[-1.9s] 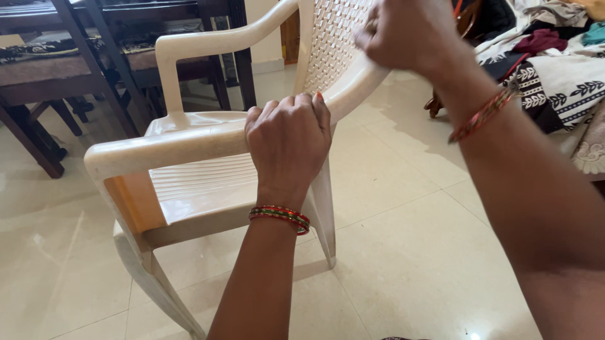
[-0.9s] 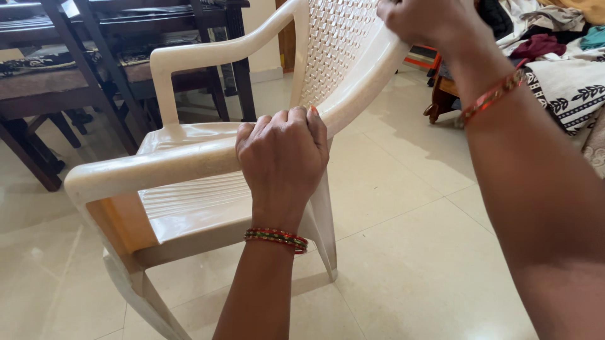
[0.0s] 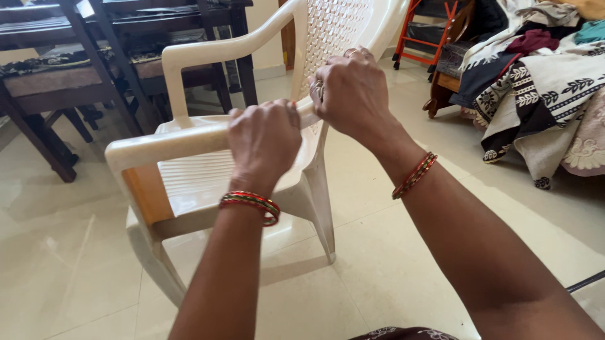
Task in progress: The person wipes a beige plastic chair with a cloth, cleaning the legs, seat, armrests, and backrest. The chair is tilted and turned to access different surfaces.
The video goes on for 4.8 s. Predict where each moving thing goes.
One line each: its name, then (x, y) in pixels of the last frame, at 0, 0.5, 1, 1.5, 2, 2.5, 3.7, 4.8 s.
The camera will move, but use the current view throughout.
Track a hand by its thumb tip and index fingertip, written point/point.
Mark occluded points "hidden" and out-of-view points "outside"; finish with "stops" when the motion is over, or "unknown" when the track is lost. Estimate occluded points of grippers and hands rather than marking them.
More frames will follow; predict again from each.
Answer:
beige plastic chair: (219, 168) (232, 168) (254, 170) (218, 178) (240, 163) (232, 152) (237, 151) (258, 164)
small beige cloth: (320, 91) (275, 118) (249, 128) (221, 138) (340, 79) (327, 82) hidden (359, 49)
left hand: (293, 101)/(286, 122) (139, 121)/(157, 130) (130, 120)/(162, 145) (143, 119)/(151, 145) (148, 116)/(154, 148) (313, 78)/(305, 100) (316, 83)/(307, 104) (251, 104)/(244, 122)
right hand: (313, 83)/(325, 89) (274, 100)/(289, 121) (153, 137)/(170, 143) (209, 131)/(222, 132) (332, 75)/(336, 68) (317, 75)/(320, 70) (365, 6)/(377, 6) (356, 49)/(350, 49)

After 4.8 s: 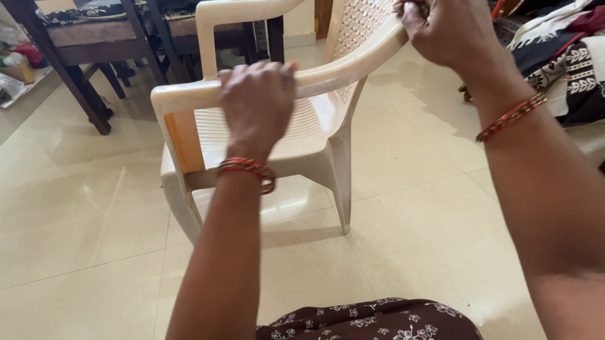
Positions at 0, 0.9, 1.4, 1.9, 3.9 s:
beige plastic chair: (293, 127) (275, 132) (252, 136) (224, 155) (239, 140)
small beige cloth: (416, 9) (295, 87) (257, 93) (215, 99) hidden
left hand: (293, 63)/(282, 83) (251, 73)/(244, 79) (190, 83)/(194, 83) (196, 85)/(198, 90) (172, 92)/(177, 107)
right hand: (413, 9)/(405, 9) (301, 78)/(297, 68) (325, 72)/(330, 78) (224, 100)/(221, 79) unknown

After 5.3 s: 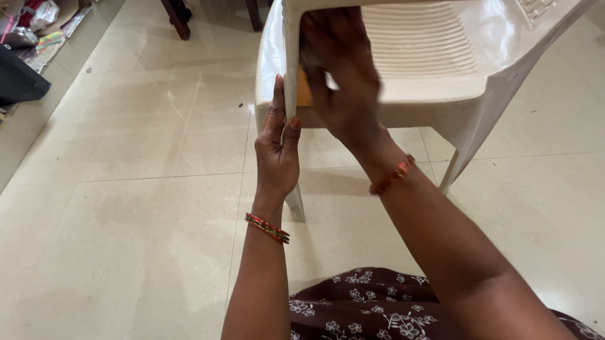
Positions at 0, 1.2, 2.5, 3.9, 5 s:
beige plastic chair: (397, 61) (389, 69) (384, 60) (429, 47) (428, 10)
small beige cloth: (307, 52) (338, 105) (456, 107) (513, 73) (524, 138)
left hand: (298, 117)/(277, 78) (287, 123)/(272, 89) (349, 125)/(352, 93) (357, 69)/(381, 25) outside
right hand: (307, 65)/(311, 30) (346, 117)/(339, 93) (444, 128)/(457, 90) (487, 140)/(533, 49) (510, 149)/(553, 99)

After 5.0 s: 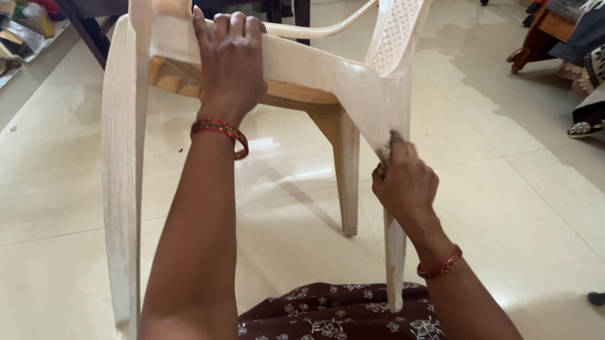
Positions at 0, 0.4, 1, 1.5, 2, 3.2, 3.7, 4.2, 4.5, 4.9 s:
beige plastic chair: (298, 71) (290, 86) (278, 105) (274, 99) (277, 104) (270, 144) (274, 139) (278, 146) (280, 146) (269, 150)
small beige cloth: (384, 157) (378, 143) (336, 121) (315, 121) (296, 134) (249, 212) (312, 133) (252, 195) (277, 172) (279, 165)
left hand: (248, 61)/(255, 28) (166, 89)/(136, 69) (121, 86)/(127, 80) (311, 187)/(285, 126) (242, 247)/(257, 175) (218, 272)/(227, 203) (222, 259)/(228, 201) (240, 243)/(219, 193) (238, 241)/(220, 192) (250, 242)/(220, 191)
right hand: (377, 166)/(395, 128) (373, 153)/(378, 127) (327, 134)/(336, 112) (312, 129)/(317, 100) (302, 146)/(298, 121) (257, 228)/(251, 203) (322, 143)/(316, 131) (268, 207)/(262, 191) (292, 185)/(279, 168) (283, 178)/(286, 162)

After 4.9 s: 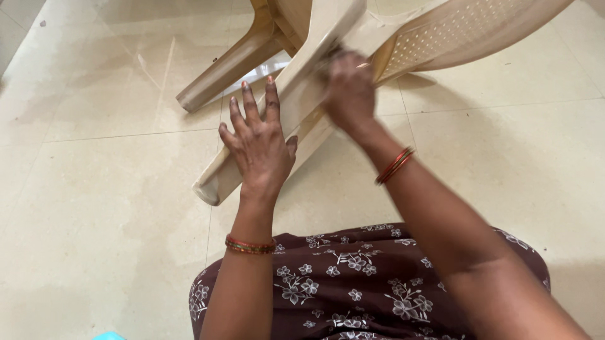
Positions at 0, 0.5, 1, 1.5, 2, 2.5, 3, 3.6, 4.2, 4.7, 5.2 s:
beige plastic chair: (326, 33) (340, 34) (332, 37) (315, 51) (338, 48) (324, 68) (328, 75) (312, 106) (321, 106) (341, 67) (367, 46)
small beige cloth: (330, 62) (334, 84) (328, 55) (322, 26) (315, 84) (354, 44) (298, 105) (274, 133) (288, 133) (319, 99) (316, 79)
left hand: (294, 141)/(268, 78) (305, 138)/(273, 76) (311, 120)/(286, 78) (294, 117)/(280, 80) (284, 116)/(276, 77) (287, 116)/(278, 77) (278, 135)/(278, 85) (218, 156)/(221, 135) (248, 158)/(229, 135) (290, 122)/(276, 90) (297, 117)/(280, 84)
right hand: (333, 78)/(337, 60) (353, 89)/(329, 78) unknown

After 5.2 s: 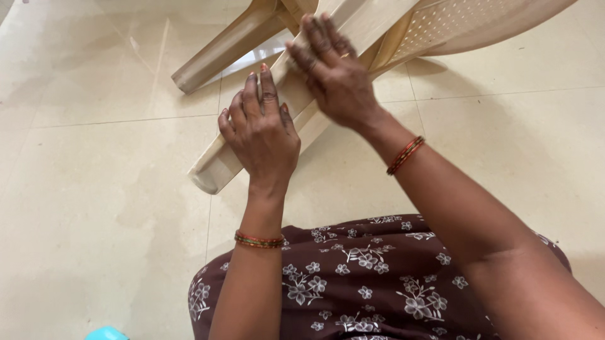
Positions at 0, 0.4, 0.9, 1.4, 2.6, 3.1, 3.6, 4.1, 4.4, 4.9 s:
beige plastic chair: (359, 24) (342, 27) (354, 16) (346, 6) outside outside outside outside outside outside
small beige cloth: (304, 62) (371, 1) (316, 48) (343, 30) outside outside outside outside outside outside
left hand: (283, 106)/(262, 68) (281, 107)/(260, 69) (276, 105)/(258, 68) (277, 106)/(261, 68) (327, 48)/(320, 6) (325, 48)/(318, 6) (313, 76)/(318, 3) (296, 83)/(304, 3) (271, 69)/outside (273, 27)/outside
right hand: (301, 67)/(288, 38) outside (307, 61)/(326, 34) (345, 46)/(341, 35) outside outside outside outside outside outside

